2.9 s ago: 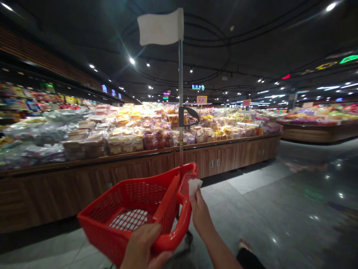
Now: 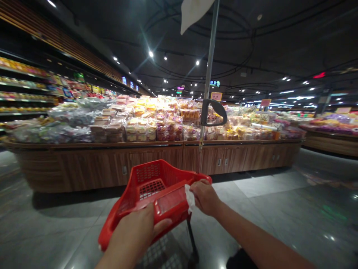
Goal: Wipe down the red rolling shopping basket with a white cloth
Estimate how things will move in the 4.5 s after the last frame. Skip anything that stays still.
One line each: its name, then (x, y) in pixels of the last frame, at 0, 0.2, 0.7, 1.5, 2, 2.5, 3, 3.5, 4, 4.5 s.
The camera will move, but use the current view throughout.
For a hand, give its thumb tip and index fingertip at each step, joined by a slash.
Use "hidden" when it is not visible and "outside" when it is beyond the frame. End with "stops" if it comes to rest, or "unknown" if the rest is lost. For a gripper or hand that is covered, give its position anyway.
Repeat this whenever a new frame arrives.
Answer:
red rolling shopping basket: (157, 194) (156, 194) (154, 196) (155, 193) (151, 194) (151, 195) (154, 196) (152, 196) (149, 196) (148, 197)
white cloth: (190, 197) (198, 193) (190, 200) (210, 195) (198, 180) (197, 175) (208, 185) (198, 197) (198, 199) (207, 181)
left hand: (165, 219)/(152, 212) (157, 221)/(144, 219) (156, 220)/(143, 219) (159, 216)/(146, 214) (156, 219)/(142, 218) (154, 219)/(140, 215) (159, 218)/(147, 213) (161, 218)/(147, 213) (154, 218)/(140, 215) (138, 224)/(126, 216)
right hand: (193, 198)/(190, 193) (201, 191)/(197, 190) (197, 198)/(192, 193) (216, 194)/(216, 188) (202, 179)/(198, 184) (192, 169)/(192, 166) (209, 187)/(205, 188) (201, 192)/(196, 191) (202, 190)/(198, 193) (209, 191)/(205, 185)

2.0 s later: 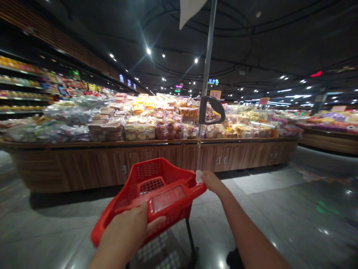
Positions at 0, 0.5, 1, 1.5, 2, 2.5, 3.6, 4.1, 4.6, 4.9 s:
red rolling shopping basket: (153, 192) (153, 193) (156, 194) (154, 194) (151, 193) (150, 195) hidden (165, 191) (158, 191) (156, 191)
white cloth: (199, 177) (197, 173) (209, 182) (200, 194) (200, 196) (208, 178) (180, 206) (204, 195) (189, 201) (182, 205)
left hand: (158, 216)/(144, 215) (156, 216)/(143, 212) (162, 215)/(149, 210) (164, 215)/(149, 210) (157, 215)/(142, 212) (141, 221)/(129, 213) unknown
right hand: (203, 176)/(199, 181) (193, 167)/(192, 164) (210, 184)/(206, 185) (202, 189)/(197, 188) (203, 187)/(199, 190) (211, 188)/(206, 182) (190, 209)/(182, 205) (209, 193)/(206, 187) (191, 205)/(187, 201) (187, 209)/(181, 204)

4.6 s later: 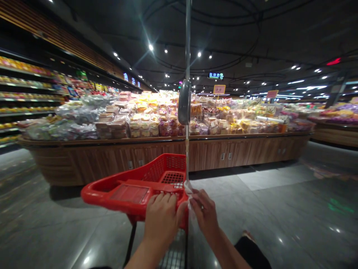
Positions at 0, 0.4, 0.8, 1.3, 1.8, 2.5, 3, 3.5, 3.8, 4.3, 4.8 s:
red rolling shopping basket: (159, 185) (158, 186) (158, 189) (161, 192) (168, 193) (183, 194) (187, 197) (186, 197) (185, 195) (185, 196) (188, 200)
white cloth: (190, 196) (183, 199) (181, 203) (193, 192) (188, 201) (191, 198) (178, 210) (166, 212) (161, 211) (153, 191) (155, 192)
left hand: (186, 200)/(179, 204) (176, 204)/(171, 211) (172, 213)/(168, 221) (165, 218)/(163, 226) (157, 221)/(159, 226) (147, 214)/(151, 218) (164, 211)/(158, 213) (155, 210)/(149, 211) (151, 211)/(148, 210) (147, 213)/(143, 212) (141, 213)/(137, 211)
right hand: (192, 199)/(188, 196) (188, 204)/(182, 198) (186, 210)/(180, 204) (200, 197)/(197, 189) (193, 202)/(184, 198) (196, 200)/(189, 196) (183, 206)/(178, 194) (170, 211)/(162, 204) (163, 209)/(155, 209) (157, 197)/(150, 200) (156, 192)/(149, 194)

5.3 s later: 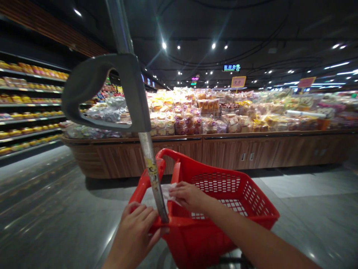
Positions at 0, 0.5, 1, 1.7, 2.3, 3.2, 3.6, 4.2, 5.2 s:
red rolling shopping basket: (215, 213) (219, 217) (223, 222) (222, 221) (219, 220) (221, 221) (221, 223) (223, 228) (223, 224)
white cloth: (170, 192) (169, 201) (174, 186) (182, 168) (179, 171) (177, 186) (176, 194) (173, 199) (177, 178)
left hand: (165, 225)/(160, 222) (168, 231)/(161, 229) (166, 236)/(160, 231) (166, 238)/(158, 236) (165, 241)/(157, 237) (166, 241)/(158, 235) (165, 241)/(158, 235) (162, 239)/(157, 235) (161, 240)/(157, 235)
right hand: (174, 200)/(167, 199) (172, 205)/(169, 205) (176, 190)/(174, 189) (183, 170)/(183, 172) (180, 173)/(181, 176) (178, 192)/(175, 193) (176, 200)/(171, 200) (176, 201)/(174, 204) (179, 182)/(178, 184)

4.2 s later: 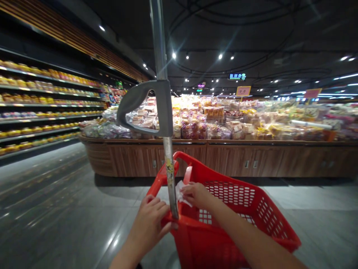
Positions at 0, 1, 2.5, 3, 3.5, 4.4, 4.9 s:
white cloth: (181, 193) (185, 176) hidden hidden (221, 264) (227, 261) outside
right hand: (184, 195)/(182, 198) (186, 179)/(185, 182) (228, 204)/(230, 212) (218, 191)/(218, 194) (225, 202)/(222, 205) (239, 244)/(238, 254) (235, 243)/(237, 260)

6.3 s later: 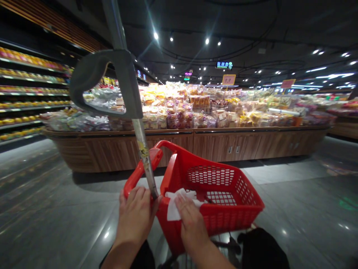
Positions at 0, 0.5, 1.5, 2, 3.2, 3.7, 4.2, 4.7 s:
red rolling shopping basket: (201, 194) (200, 192) (195, 187) (194, 185) (191, 183) (189, 185) stops
white cloth: (179, 203) (181, 201) (179, 193) (185, 191) (215, 192) (210, 192) (188, 189) (205, 192)
left hand: (159, 198)/(154, 198) (158, 194)/(152, 195) (158, 188)/(153, 188) (158, 186)/(152, 187) (154, 181)/(147, 175) (188, 187)/(185, 189) (182, 186)/(179, 188) (183, 187)/(178, 189)
right hand: (189, 217)/(176, 198) (191, 215)/(179, 196) (182, 206)/(178, 188) (187, 194)/(182, 189) (219, 195)/(213, 189) (214, 194)/(209, 189) (194, 192)/(187, 187) (211, 196)/(203, 190)

